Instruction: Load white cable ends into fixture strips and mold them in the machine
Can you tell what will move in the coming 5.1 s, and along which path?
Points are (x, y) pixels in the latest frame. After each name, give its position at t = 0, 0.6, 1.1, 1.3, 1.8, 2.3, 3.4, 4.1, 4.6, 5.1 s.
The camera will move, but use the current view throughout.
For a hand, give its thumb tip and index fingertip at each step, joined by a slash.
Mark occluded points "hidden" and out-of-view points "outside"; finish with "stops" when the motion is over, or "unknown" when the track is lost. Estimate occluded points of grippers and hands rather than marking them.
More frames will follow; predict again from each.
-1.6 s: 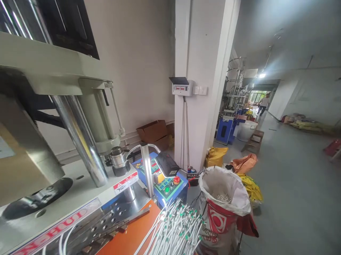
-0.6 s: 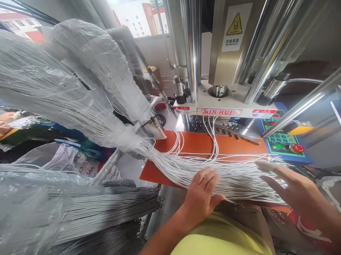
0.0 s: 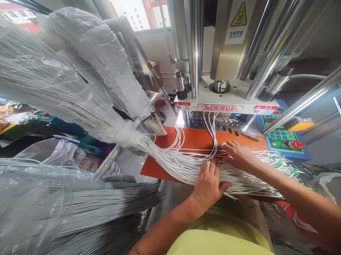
long metal fixture strip: (240, 132) (240, 132) (240, 132) (240, 132) (240, 132) (240, 132) (240, 132) (238, 130) (236, 145) (240, 148)
small bunch of white cables with green ends: (205, 152) (206, 148) (209, 139) (212, 146) (221, 165) (233, 183) (225, 176) (217, 173) (216, 170) (222, 177)
left hand: (233, 184)/(221, 162) (231, 184)/(220, 165) (228, 184)/(224, 165) (228, 186)/(228, 172) (214, 176)/(217, 170) (249, 212)/(244, 190) (240, 171)/(233, 180) (239, 159)/(233, 158) (233, 151)/(232, 153) (241, 164)/(240, 165)
right hand: (224, 156)/(221, 149) (231, 143)/(224, 139) (238, 140)/(232, 140) unknown

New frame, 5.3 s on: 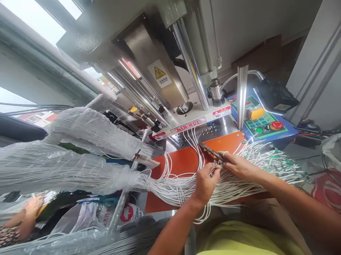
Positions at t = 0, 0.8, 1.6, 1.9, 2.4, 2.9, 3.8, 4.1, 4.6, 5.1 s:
small bunch of white cables with green ends: (208, 191) (209, 192) (209, 192) (209, 191) (208, 192) (197, 184) (203, 188) (203, 189) (204, 183) (204, 184)
left hand: (219, 169)/(221, 170) (219, 170)/(221, 170) (217, 172)/(221, 168) (217, 171)/(221, 167) (219, 164)/(219, 161) (194, 155)/(197, 156) (214, 162)/(215, 162) (215, 162)/(216, 162) (207, 150)/(207, 148) (208, 155)/(208, 152)
right hand: (225, 163)/(218, 160) (224, 163)/(217, 159) (225, 162)/(220, 160) (225, 162)/(223, 162) (219, 165)/(218, 160) (219, 167)/(214, 154) stops

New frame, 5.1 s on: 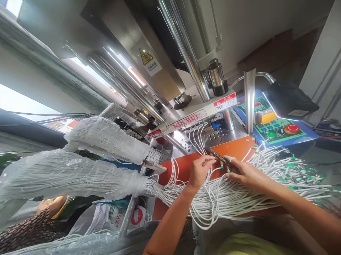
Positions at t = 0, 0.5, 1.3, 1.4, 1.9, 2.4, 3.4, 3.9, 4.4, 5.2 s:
long metal fixture strip: (226, 162) (226, 162) (225, 162) (225, 162) (225, 161) (227, 162) (222, 162) (227, 170) stops
long metal fixture strip: hidden hidden hidden hidden hidden hidden hidden hidden (211, 144) (195, 133)
small bunch of white cables with green ends: (212, 193) (213, 195) (210, 195) (209, 194) (209, 195) (210, 195) (207, 196) (211, 185) stops
small bunch of white cables: (198, 140) (198, 140) (198, 140) (198, 140) (198, 140) (198, 140) (198, 140) (201, 148) (204, 153) (207, 150)
left hand: (216, 162)/(215, 159) (215, 165)/(218, 163) (210, 162)/(212, 156) (206, 160)/(203, 152) (209, 163)/(212, 162) (212, 161)/(214, 160) (219, 163)/(220, 163) (195, 140)/(197, 143) (202, 140)/(201, 142) unknown
right hand: (227, 173)/(223, 158) (227, 173)/(224, 158) (227, 174)/(223, 159) (227, 174)/(222, 159) (227, 174)/(223, 160) (227, 173)/(224, 159) (235, 178)/(233, 168) (189, 125)/(193, 123) (226, 141)/(233, 144) (205, 128)/(205, 127)

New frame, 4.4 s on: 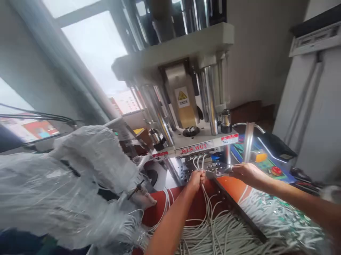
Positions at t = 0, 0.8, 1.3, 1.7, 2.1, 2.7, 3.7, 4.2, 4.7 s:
long metal fixture strip: (239, 209) (239, 209) (239, 209) (239, 209) (239, 209) (242, 212) (198, 159) (196, 157) hidden
long metal fixture strip: (218, 174) (198, 161) (201, 159) (204, 169) (227, 174) (210, 172) (215, 174) stops
small bunch of white cables with green ends: (218, 223) (218, 223) (218, 223) (218, 223) (218, 223) (219, 241) (207, 189) (204, 185) (205, 185)
small bunch of white cables: (204, 186) (208, 183) (210, 181) (175, 186) (160, 185) (172, 203) stops
right hand: (231, 173)/(236, 177) (207, 159)/(207, 157) (202, 150)/(202, 152) (214, 163)/(217, 166) (243, 173)/(248, 176) (228, 175)/(228, 174) (209, 160)/(207, 160) unknown

